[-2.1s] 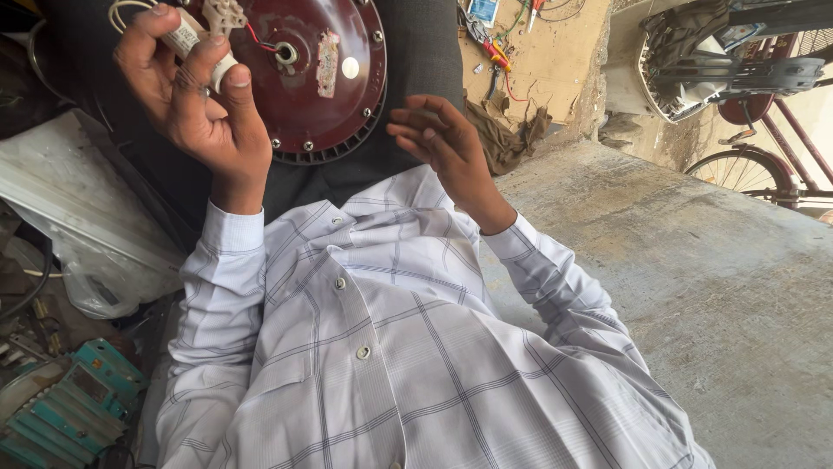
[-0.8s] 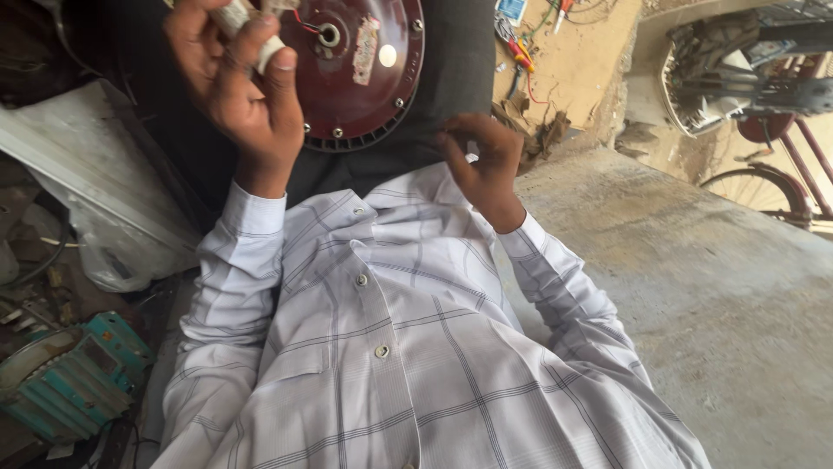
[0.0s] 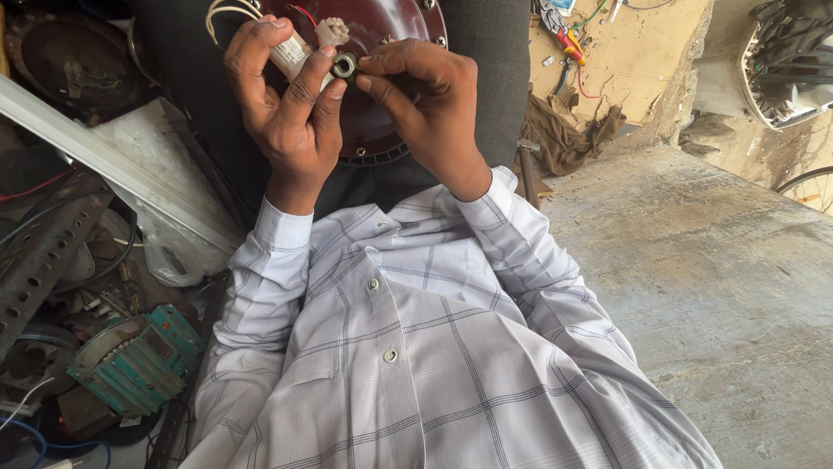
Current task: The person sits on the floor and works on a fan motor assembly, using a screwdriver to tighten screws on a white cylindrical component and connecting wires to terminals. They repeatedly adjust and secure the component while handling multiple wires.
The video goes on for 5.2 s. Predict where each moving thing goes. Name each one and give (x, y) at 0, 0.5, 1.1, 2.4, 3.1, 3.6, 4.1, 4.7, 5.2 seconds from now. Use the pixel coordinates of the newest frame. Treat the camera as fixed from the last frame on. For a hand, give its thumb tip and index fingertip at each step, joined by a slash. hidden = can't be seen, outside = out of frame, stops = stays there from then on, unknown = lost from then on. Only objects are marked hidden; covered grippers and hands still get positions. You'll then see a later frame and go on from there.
white cylindrical capacitor with wires: (294, 56) (294, 56) (296, 56) (294, 58) (245, 84) (246, 86) (270, 82) (305, 58) (311, 50)
left hand: (346, 86)/(336, 47) (347, 87)/(336, 49) (348, 87)/(338, 49) (341, 87)/(336, 40) (274, 125)/(271, 97) (280, 126)/(280, 95) (320, 116)/(314, 80) (358, 76)/(351, 45) (367, 66)/(360, 37)
right hand: (358, 80)/(365, 69) (355, 71)/(364, 60) (351, 76)/(363, 52) (386, 97)/(394, 89) (354, 140)/(355, 98) (337, 131)/(333, 93) (340, 104)/(345, 85) (361, 72)/(367, 64) (371, 61)/(380, 46)

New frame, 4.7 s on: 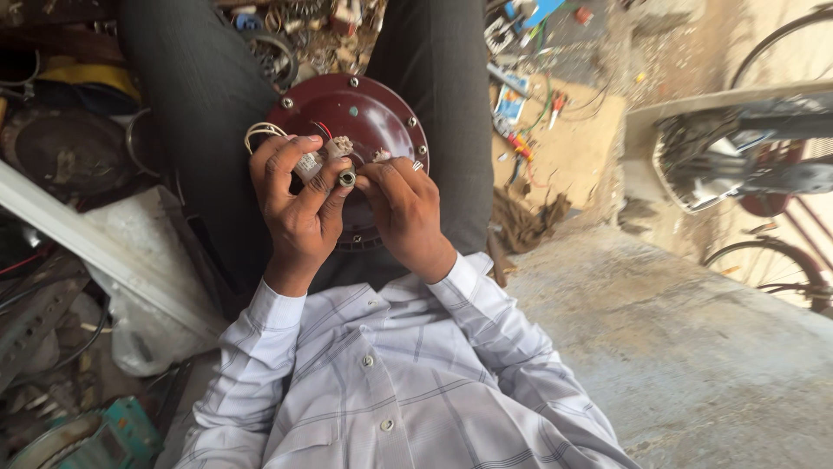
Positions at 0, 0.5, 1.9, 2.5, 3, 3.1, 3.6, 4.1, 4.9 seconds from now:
white cylindrical capacitor with wires: (308, 165) (315, 160) (311, 175) (308, 177) (315, 171) (308, 172) (364, 220) (384, 237) (351, 183)
left hand: (353, 180)/(348, 156) (362, 173)/(356, 151) (349, 184)/(348, 172) (347, 191)/(347, 180) (349, 194)/(328, 170) (346, 195)/(302, 160) (413, 254)/(359, 217) (431, 262)/(390, 243) (381, 180)/(329, 153)
right hand: (355, 176)/(361, 171) (364, 168)/(372, 157) outside outside unknown

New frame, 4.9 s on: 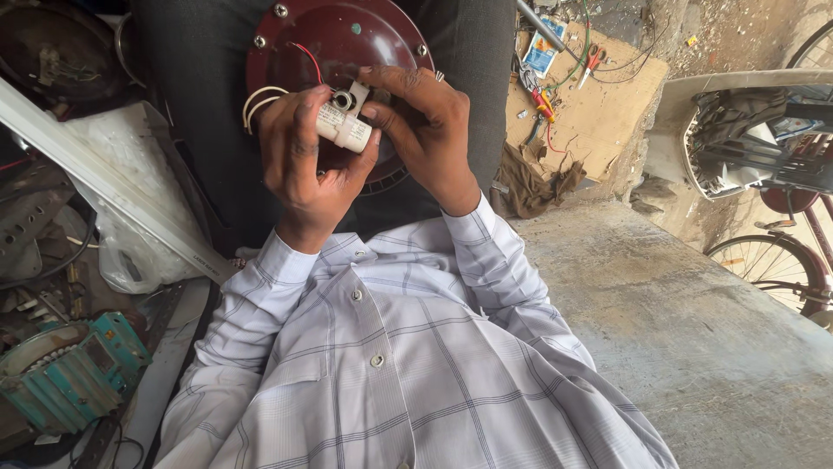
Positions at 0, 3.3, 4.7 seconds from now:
white cylindrical capacitor with wires: (338, 126) hidden (350, 93)
maroon ceiling fan motor: (341, 78) (300, 132) (366, 71)
left hand: (373, 127)/(314, 89) (285, 148)/(260, 112) (381, 99)/(362, 46)
right hand: (363, 109)/(367, 71) outside (436, 141)/(436, 128)

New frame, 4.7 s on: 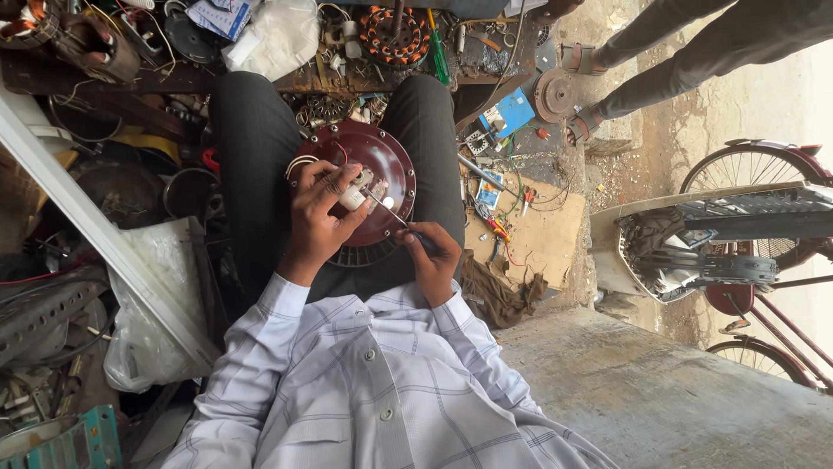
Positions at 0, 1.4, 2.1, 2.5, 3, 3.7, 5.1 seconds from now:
blue-handled screwdriver: (409, 228) (413, 232) (413, 221) (414, 219) (414, 212) (408, 210) (406, 214)
right hand: (409, 236)/(409, 227) (413, 237)/(427, 239) (421, 228)/(429, 235) (423, 234)/(426, 227) (430, 227)/(433, 224) (423, 223)/(424, 219) (422, 221)/(426, 226)

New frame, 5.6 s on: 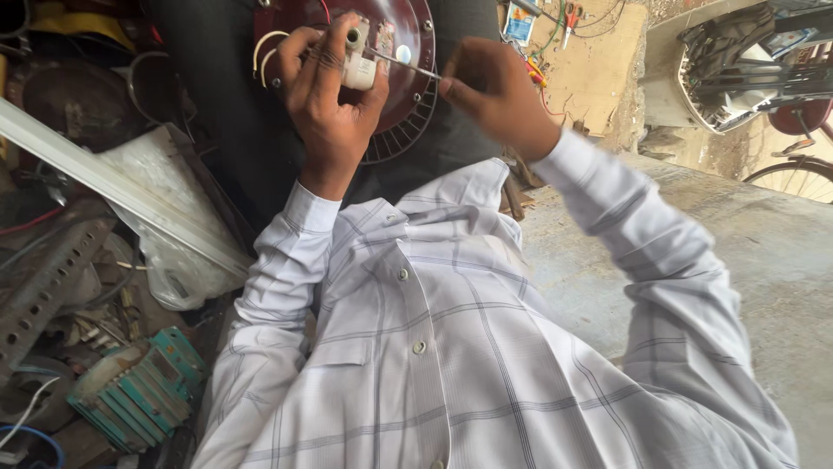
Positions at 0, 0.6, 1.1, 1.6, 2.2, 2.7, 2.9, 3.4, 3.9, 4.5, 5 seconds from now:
white cylindrical capacitor with wires: (357, 70) (353, 76) (343, 62) (345, 58) (349, 59) (358, 55) (360, 56) (336, 40) (354, 62) (360, 68) (347, 47)
maroon ceiling fan motor: (358, 59) (349, 67) (351, 43) (371, 49) stops
left hand: (380, 61)/(351, 14) (378, 68)/(342, 21) (367, 74)/(349, 13) (310, 44)/(265, 3) outside outside outside outside outside (378, 4)/outside outside
right hand: (439, 81)/(448, 87) (433, 86)/(442, 110) unknown

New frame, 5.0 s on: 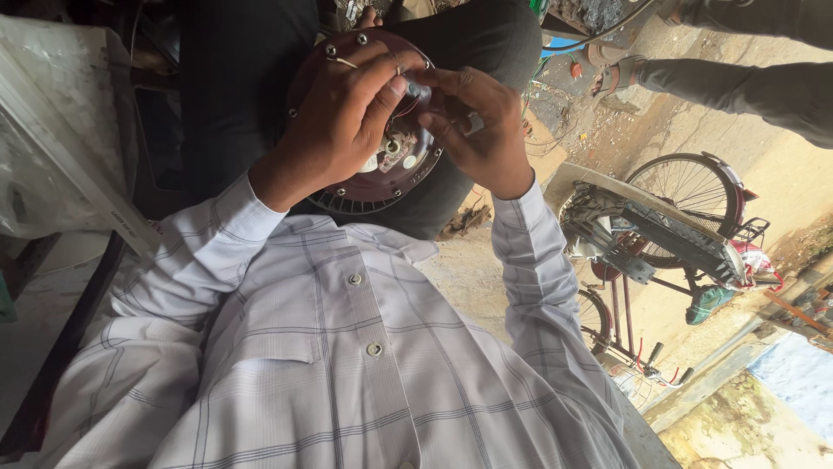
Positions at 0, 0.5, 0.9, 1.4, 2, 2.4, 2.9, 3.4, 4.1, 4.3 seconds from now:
left hand: (410, 74)/(428, 62) (374, 66)/(413, 82) (422, 87)/(409, 82) (416, 85)/(413, 83) (420, 104)/(416, 102) (419, 128)/(415, 117) (424, 123)/(419, 113) (416, 121)/(420, 112) (416, 120)/(416, 111) (418, 129)/(416, 118)
right hand: (421, 118)/(424, 83) (429, 110)/(431, 101) (433, 116)/(435, 106) (427, 114)/(427, 101) (433, 110)/(435, 104) (431, 115)/(433, 123) (440, 126)/(438, 115) (432, 123)/(431, 113) (432, 129)/(432, 123) (429, 132)/(428, 127)

